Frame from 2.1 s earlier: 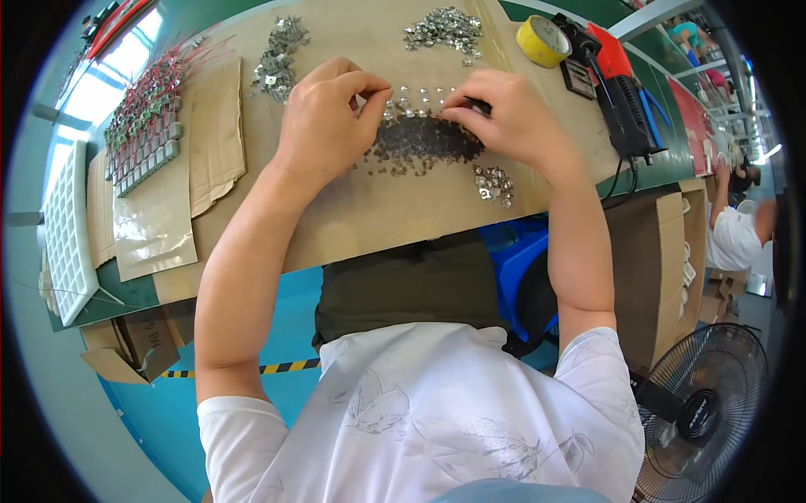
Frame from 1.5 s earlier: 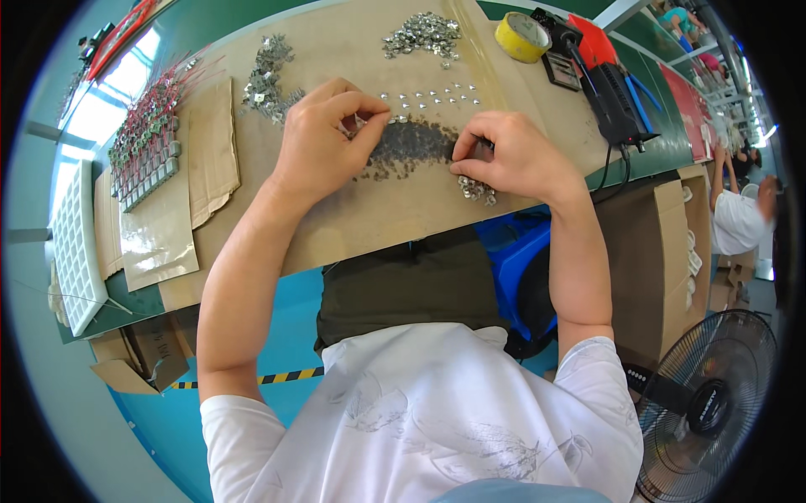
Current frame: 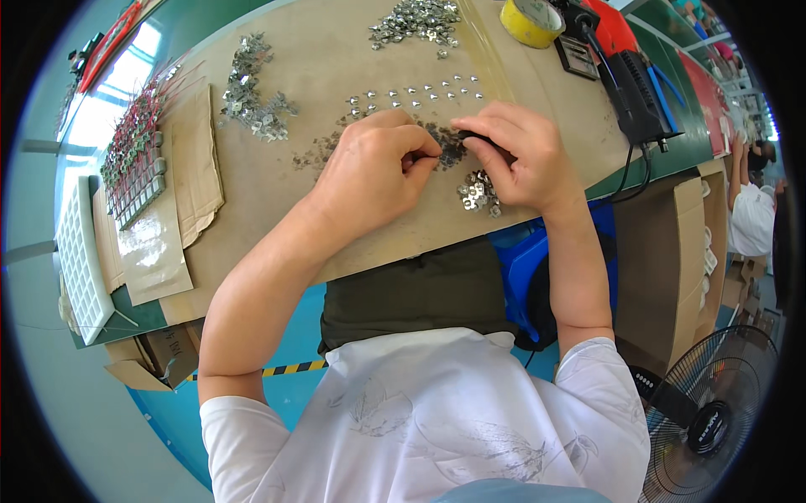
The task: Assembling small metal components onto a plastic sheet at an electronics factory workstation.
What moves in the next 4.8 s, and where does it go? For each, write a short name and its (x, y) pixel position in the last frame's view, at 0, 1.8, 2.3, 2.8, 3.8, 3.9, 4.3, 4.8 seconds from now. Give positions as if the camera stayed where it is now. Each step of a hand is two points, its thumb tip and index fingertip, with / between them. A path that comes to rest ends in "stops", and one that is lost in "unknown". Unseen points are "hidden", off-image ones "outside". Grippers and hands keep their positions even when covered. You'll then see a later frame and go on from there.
black tweezers: (486, 142) (446, 155) (446, 154) (445, 154) (460, 131) (457, 125) (462, 133) (454, 119)
left hand: (428, 161)/(430, 150) (428, 160)/(427, 146) (429, 159)/(428, 144) (426, 157)/(432, 148) (391, 102)/(381, 83) stops
right hand: (467, 144)/(463, 125) (460, 157)/(461, 148) (462, 158)/(459, 149) (459, 161)/(454, 152) (441, 135)/(445, 127) (440, 128)/(439, 118) (446, 139)/(434, 134) (437, 123)/(433, 115)

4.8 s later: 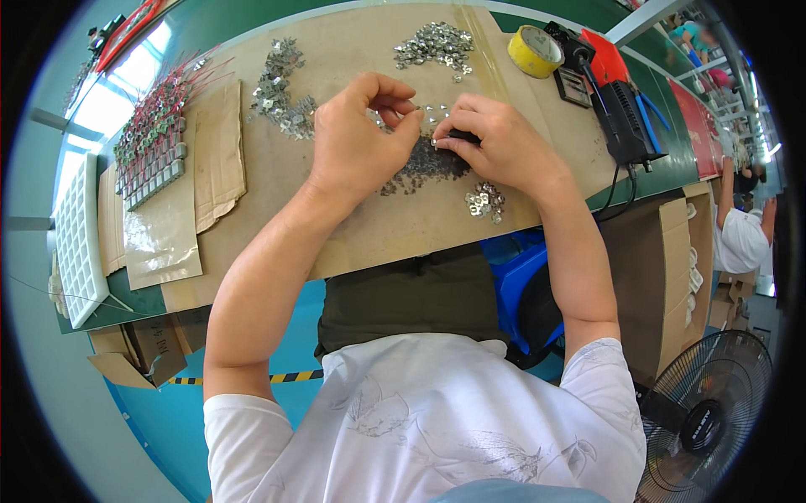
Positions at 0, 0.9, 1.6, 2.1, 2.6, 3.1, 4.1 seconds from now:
black tweezers: (463, 137) (470, 142) (459, 128) (485, 144) (454, 165) stops
right hand: (448, 140)/(445, 133) (455, 142)/(444, 138) (430, 134)/(443, 123) (475, 147)/(471, 133) (463, 170)/(464, 157) (464, 170)/(463, 158) (462, 171)/(459, 161)

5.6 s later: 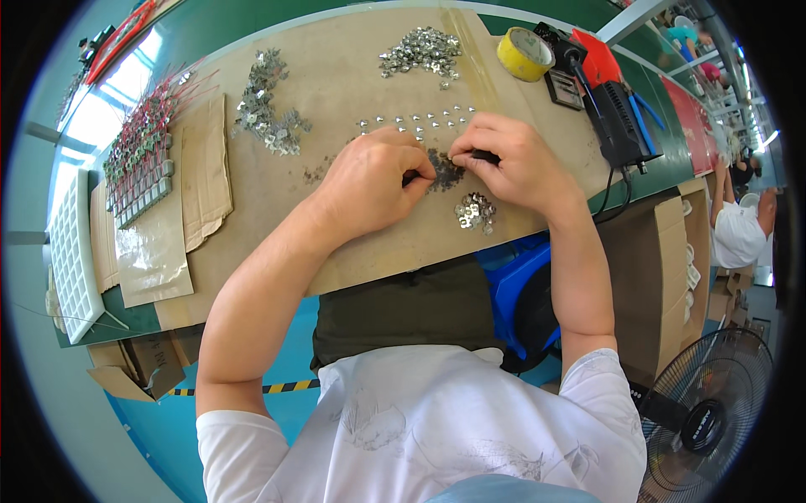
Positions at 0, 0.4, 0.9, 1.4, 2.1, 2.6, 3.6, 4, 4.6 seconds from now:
black tweezers: (485, 157) (480, 137) (464, 138) (447, 172) (446, 177) (444, 178) (443, 172) (450, 172) (474, 165)
left hand: (422, 180)/(424, 174) (422, 181)/(424, 175) (422, 181)/(424, 175) (423, 178)/(424, 164) (424, 175)/(439, 149) (424, 176)/(436, 152) (422, 171)/(423, 163) stops
right hand: (461, 161)/(459, 155) (452, 143)/(452, 136) (442, 144)/(439, 131) (457, 175)/(451, 155) (453, 181)/(455, 167) (453, 181)/(455, 169) (450, 176)/(448, 171) (455, 180)/(456, 171) (449, 173)/(447, 164)

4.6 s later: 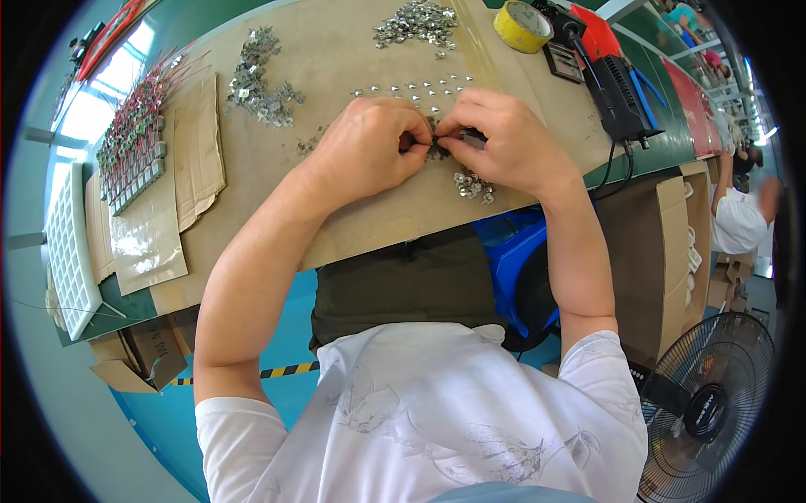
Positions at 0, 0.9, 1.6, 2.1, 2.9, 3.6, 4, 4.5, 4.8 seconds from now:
black tweezers: (472, 135) (490, 96) (489, 107) (448, 146) (445, 147) (443, 146) (445, 140) (441, 143) (463, 126)
left hand: (416, 145)/(419, 137) (417, 148)/(417, 140) (422, 148)/(429, 140) (425, 146)/(431, 123) (425, 145)/(429, 125) (425, 145)/(429, 126) (422, 145)/(430, 135) (419, 145)/(428, 132) (412, 130)/(411, 125)
right hand: (447, 143)/(445, 133) (466, 116)/(466, 108) (457, 114)/(460, 105) (454, 150)/(456, 137) (455, 151)/(458, 137) (455, 151)/(454, 142) (447, 147)/(449, 138) (447, 151)/(449, 141) (449, 132)/(449, 119)

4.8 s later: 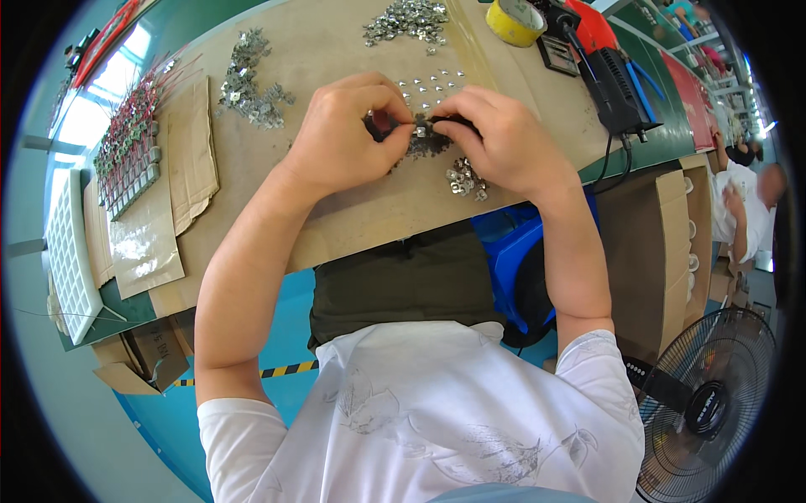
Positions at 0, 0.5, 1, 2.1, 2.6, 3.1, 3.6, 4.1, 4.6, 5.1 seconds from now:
black tweezers: (456, 122) (485, 121) (493, 111) (497, 111) (442, 139) (438, 142) stops
small silver metal clip: (419, 131) (425, 127) (431, 123) (460, 100) (435, 126) (432, 133) (431, 131) (430, 129) (430, 131) (428, 140)
left hand: (403, 128)/(402, 122) (406, 118)/(404, 110) (420, 138)/(423, 116) (419, 140)/(427, 108) (419, 141)/(432, 107) (418, 140)/(431, 111) (418, 141)/(430, 111) (418, 139)/(428, 114) (417, 139)/(425, 118) (414, 141)/(422, 121)
right hand: (441, 128)/(441, 115) (461, 123)/(462, 114) (465, 121)/(463, 99) (468, 110)/(461, 96) (450, 140)/(441, 125) (449, 143)/(444, 132) unknown

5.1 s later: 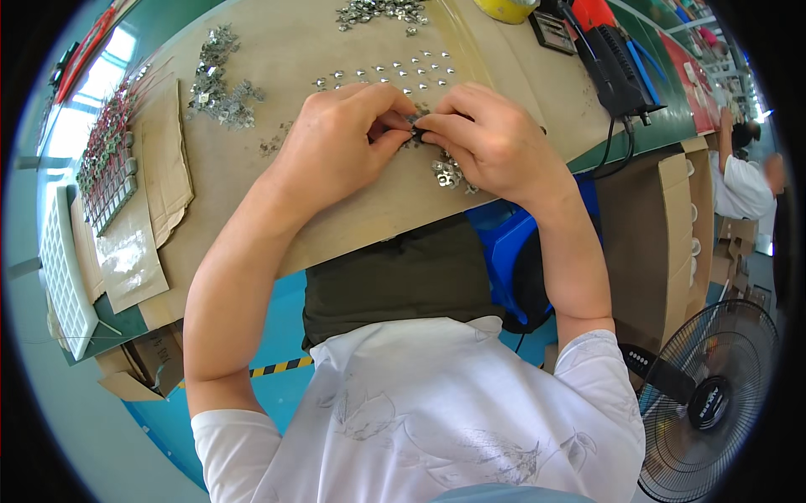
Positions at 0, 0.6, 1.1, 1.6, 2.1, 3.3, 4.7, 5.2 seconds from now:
black tweezers: (419, 132) (419, 133) (420, 128) (470, 116) (489, 85) (493, 54) (516, 111) hidden
small silver metal clip: (413, 128) (416, 132) (415, 128) (434, 114) (461, 86) stops
left hand: (397, 130)/(405, 109) (398, 132)/(402, 122) (396, 129)/(403, 121) (400, 132)/(399, 124) (401, 128)/(406, 118) (329, 126)/(327, 110) (313, 159)/(315, 149) (308, 145)/(311, 134)
right hand: (432, 137)/(431, 127) (427, 134)/(431, 129) (425, 132)/(421, 123) (446, 121)/(442, 112) (475, 86)/(471, 75) (492, 54)/(487, 43) (482, 95)/(477, 79) (493, 74)/(493, 62)

